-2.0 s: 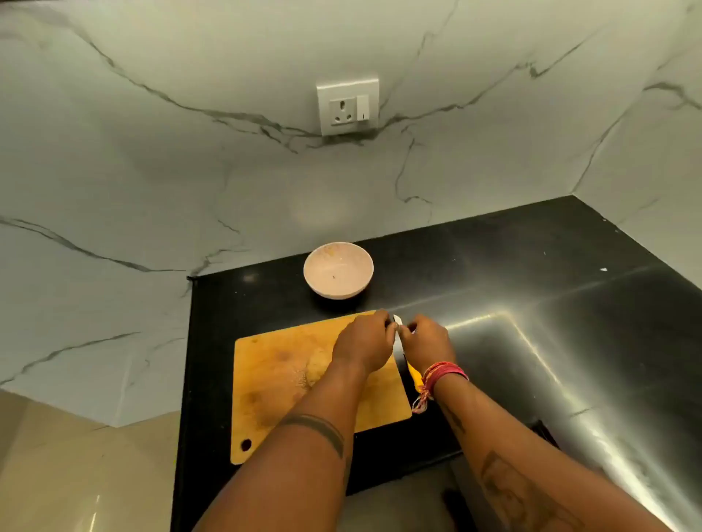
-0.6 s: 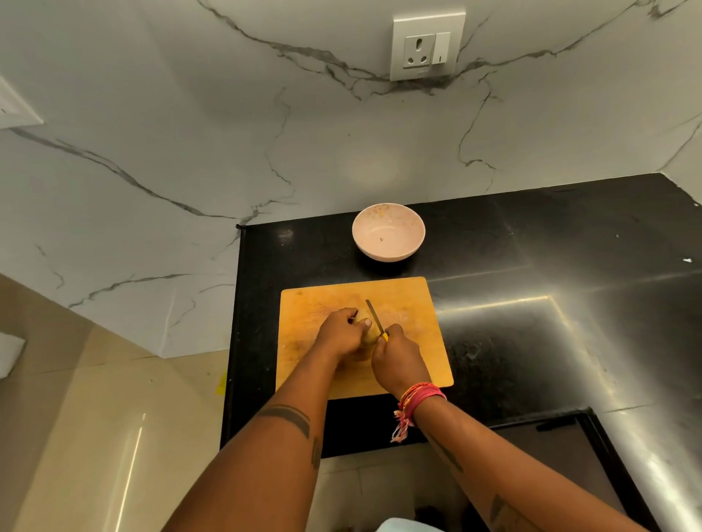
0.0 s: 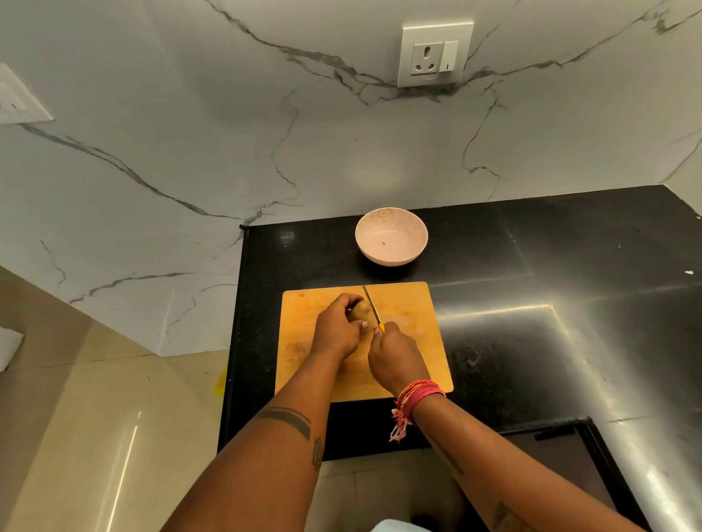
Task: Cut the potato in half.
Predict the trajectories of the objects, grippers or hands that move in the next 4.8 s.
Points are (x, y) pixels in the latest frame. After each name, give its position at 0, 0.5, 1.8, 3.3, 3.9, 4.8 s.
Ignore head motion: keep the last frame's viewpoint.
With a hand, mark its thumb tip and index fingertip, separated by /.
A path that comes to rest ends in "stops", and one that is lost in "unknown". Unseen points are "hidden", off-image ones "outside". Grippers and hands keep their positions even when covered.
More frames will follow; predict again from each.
yellow-handled knife: (376, 315) (370, 315) (369, 319) (367, 328) (367, 333) (374, 334)
right hand: (377, 326)/(378, 335) (371, 329)/(373, 336) (370, 335)/(370, 344) (365, 347)/(366, 351) (365, 355)/(366, 360) (376, 351)/(379, 364)

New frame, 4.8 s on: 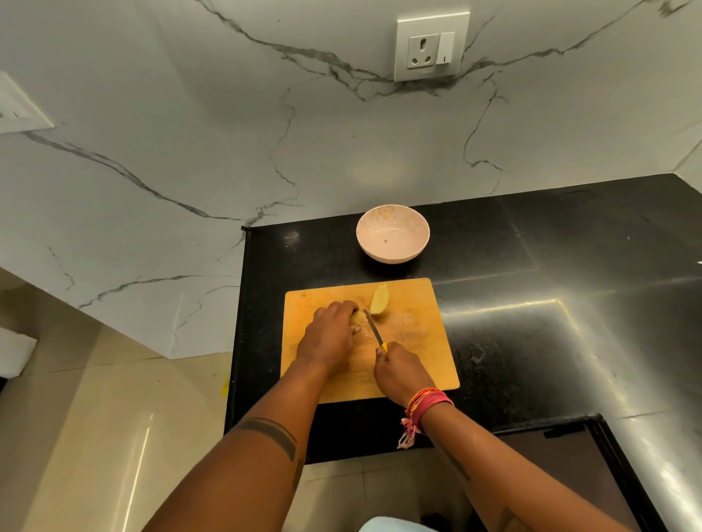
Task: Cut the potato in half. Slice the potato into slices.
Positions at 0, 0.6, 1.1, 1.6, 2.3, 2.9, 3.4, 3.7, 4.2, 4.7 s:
yellow-handled knife: (376, 332) (380, 333) (376, 332) (376, 328) (372, 322) (380, 344) (385, 341) (379, 339) (369, 325) (381, 348)
potato: (356, 319) (364, 331) stops
left hand: (356, 324)/(358, 305) (367, 333)/(367, 316) (366, 331)/(366, 314) stops
right hand: (379, 349)/(382, 362) (387, 358)/(389, 336) (382, 361)/(384, 328) (383, 362)/(383, 326) (377, 354)/(380, 321) (392, 392)/(392, 349) (393, 374)/(393, 338) (387, 369)/(384, 334) (373, 356)/(376, 321) (393, 385)/(389, 347)

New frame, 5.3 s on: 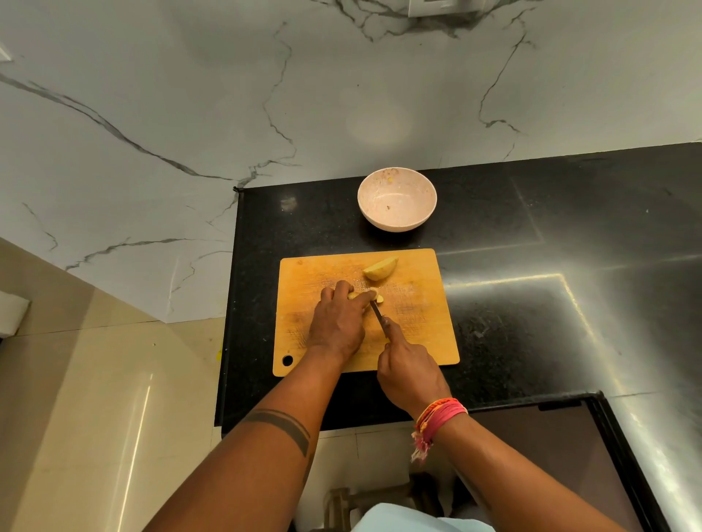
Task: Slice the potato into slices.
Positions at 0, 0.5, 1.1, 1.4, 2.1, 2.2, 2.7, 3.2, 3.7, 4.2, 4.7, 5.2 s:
yellow-handled knife: (380, 317) (373, 305) (367, 300) (376, 319) (373, 316) (377, 323) (370, 301) (358, 287) (367, 314) (377, 320) (356, 289) (370, 323)
left hand: (361, 306)/(370, 285) (359, 303)/(359, 283) (356, 300)/(359, 283) (360, 302)/(358, 284) (358, 303)/(357, 285) (358, 303)/(357, 284) (350, 304)/(353, 281) (348, 299)/(356, 283) (350, 303)/(354, 284) stops
right hand: (390, 347)/(386, 314) (380, 336)/(378, 301) (375, 343)/(375, 304) (387, 356)/(385, 317) (384, 355)/(383, 316) (388, 362)/(387, 322) (378, 337)/(376, 300) (368, 320)/(366, 287) (376, 350)/(375, 311) (388, 358)/(384, 318) (365, 323)/(363, 287) (383, 368)/(380, 325)

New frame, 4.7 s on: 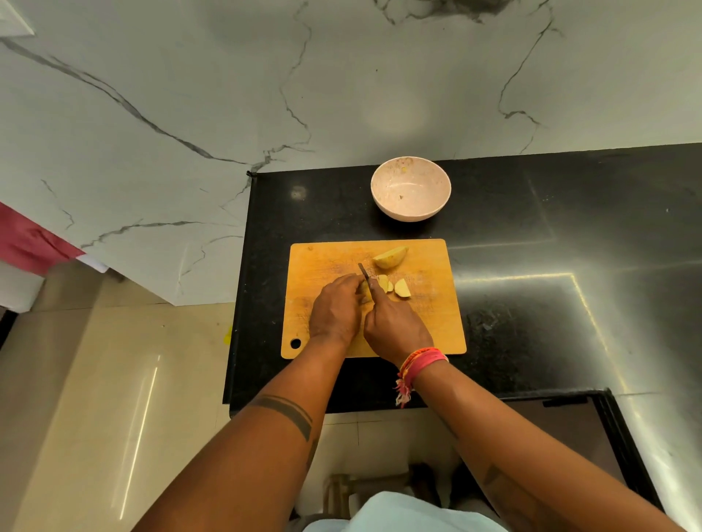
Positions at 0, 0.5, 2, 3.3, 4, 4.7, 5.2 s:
yellow-handled knife: (366, 276) (379, 310) (374, 300) (373, 296) (361, 297) (360, 292) (349, 282)
left hand: (358, 287)/(362, 274) (359, 291)/(359, 272) (353, 291)/(352, 272) (351, 294)/(348, 275) (346, 291)/(348, 276) (347, 295)/(346, 279) (346, 290)/(351, 288)
right hand: (374, 310)/(373, 275) (390, 355)/(389, 313) (384, 340)/(383, 299) (382, 336)/(379, 296) (369, 330)/(365, 291) (373, 330)/(368, 292) (362, 315)/(357, 281)

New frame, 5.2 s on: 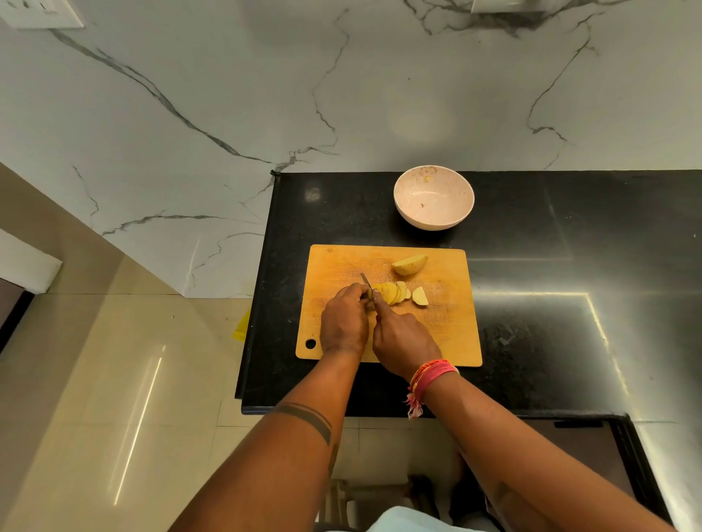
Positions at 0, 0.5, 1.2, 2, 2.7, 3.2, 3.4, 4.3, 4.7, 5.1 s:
yellow-handled knife: (369, 286) (386, 324) (368, 294) (379, 315) (371, 300) (380, 327) (385, 323) (374, 323) (392, 325) (380, 317)
left hand: (364, 294)/(369, 292) (364, 297)/(363, 281) (360, 295)/(363, 286) (365, 297)/(366, 281) (361, 303)/(362, 290) (362, 302)/(361, 290) (360, 303)/(360, 293) (359, 302)/(359, 294) (376, 304)/(366, 288) (358, 308)/(365, 293)
right hand: (380, 320)/(376, 286) (403, 365)/(398, 321) (380, 330)/(376, 294) (396, 350)/(390, 312) (380, 344)/(379, 301) (393, 382)/(395, 332) (397, 372)/(399, 324) (387, 375)/(387, 327) (403, 369)/(403, 325) (391, 362)/(392, 319)

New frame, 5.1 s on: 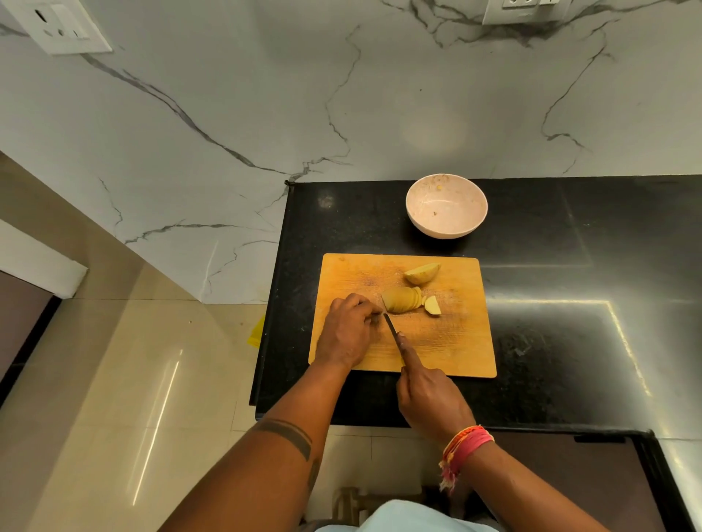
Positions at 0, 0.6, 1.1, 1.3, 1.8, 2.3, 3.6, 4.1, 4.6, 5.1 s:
yellow-handled knife: (392, 327) (386, 323) (376, 307) (380, 317) (382, 318) (378, 322) (381, 335) (367, 317) (382, 312) (368, 308)
potato: (376, 314) (374, 314) (372, 316) (372, 316) (371, 318) (368, 318) (371, 312) (358, 318) (356, 308) (351, 308)
left hand: (370, 317)/(377, 302) (374, 315)/(371, 297) (370, 312)/(371, 298) (371, 312)/(370, 299) (367, 316)/(369, 309) (367, 315)/(368, 310) (364, 313)/(366, 308) (362, 327)/(363, 315) (356, 314)/(354, 300) (358, 316)/(348, 298)
right hand: (403, 372)/(404, 329) (391, 371)/(395, 327) (386, 349)/(386, 308) (390, 368)/(392, 322) (393, 366)/(392, 320) (392, 371)/(391, 325) (402, 384)/(398, 335) (377, 364)/(377, 320) (388, 363)/(390, 317) (380, 354)/(382, 311)

